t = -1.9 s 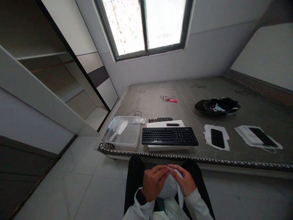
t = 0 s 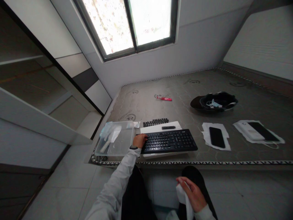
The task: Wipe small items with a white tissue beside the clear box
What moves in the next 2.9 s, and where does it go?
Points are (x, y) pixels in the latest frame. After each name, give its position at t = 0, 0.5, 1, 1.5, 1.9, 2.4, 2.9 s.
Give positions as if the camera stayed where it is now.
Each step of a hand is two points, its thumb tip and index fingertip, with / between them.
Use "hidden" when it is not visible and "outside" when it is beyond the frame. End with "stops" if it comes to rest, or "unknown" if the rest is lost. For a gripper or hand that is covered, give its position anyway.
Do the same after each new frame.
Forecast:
white tissue: (184, 197) (184, 198) (184, 198) (183, 198) (182, 200) (181, 207) (182, 209)
right hand: (180, 179)/(177, 181) (180, 180)/(177, 182) (180, 180)/(177, 182) (181, 180)/(176, 182) (178, 181)/(174, 182) (179, 191)/(175, 190) (180, 191)/(175, 190)

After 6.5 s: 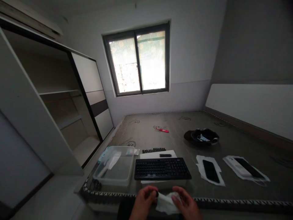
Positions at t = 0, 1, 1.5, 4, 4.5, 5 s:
white tissue: (167, 204) outside outside outside outside outside
small black keycap: (157, 194) outside outside hidden hidden hidden
left hand: (156, 190)/(156, 191) outside outside outside outside outside

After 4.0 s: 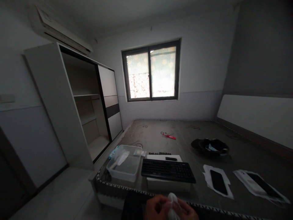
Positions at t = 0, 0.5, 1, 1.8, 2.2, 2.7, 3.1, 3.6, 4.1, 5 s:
white tissue: (172, 207) (171, 209) (172, 211) (168, 218) outside (169, 219) (168, 215) stops
left hand: (169, 204)/(169, 207) (170, 207)/(169, 202) (170, 205)/(171, 201) (166, 205)/(168, 205) (167, 204)/(168, 206) (166, 203)/(167, 205) (163, 196)/(164, 198) (163, 199)/(163, 193) (168, 215)/(167, 216) (171, 210)/(169, 209)

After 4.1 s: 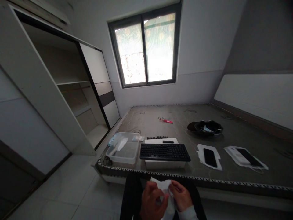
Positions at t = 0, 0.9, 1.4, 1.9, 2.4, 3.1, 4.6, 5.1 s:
white tissue: (166, 194) (166, 195) (167, 191) (164, 193) (166, 195) (165, 191) (168, 181) (168, 180)
small black keycap: (166, 187) (165, 189) (164, 187) hidden hidden hidden (154, 166) (152, 166)
left hand: (165, 196)/(164, 197) (167, 191)/(166, 190) (164, 189)/(166, 187) (161, 189)/(163, 189) (165, 188)/(167, 188) (166, 188)/(166, 191) (157, 167)/(153, 166) (156, 165)/(156, 164)
right hand: (169, 184)/(168, 182) (167, 186)/(164, 185) (170, 183)/(165, 184) (166, 186)/(161, 184) (167, 184)/(165, 191) (167, 186)/(166, 194) (171, 172)/(168, 176) (170, 173)/(172, 181)

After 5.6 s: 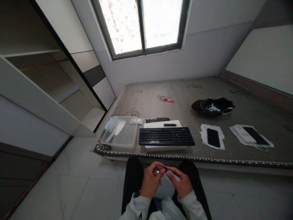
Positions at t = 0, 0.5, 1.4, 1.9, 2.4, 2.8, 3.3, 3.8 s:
white tissue: (170, 182) (171, 183) (177, 181) stops
left hand: (164, 169)/(164, 167) (168, 174)/(168, 170) (152, 132)/(151, 130) stops
right hand: (167, 172)/(165, 168) (169, 171)/(168, 172) (179, 171)/(175, 173) stops

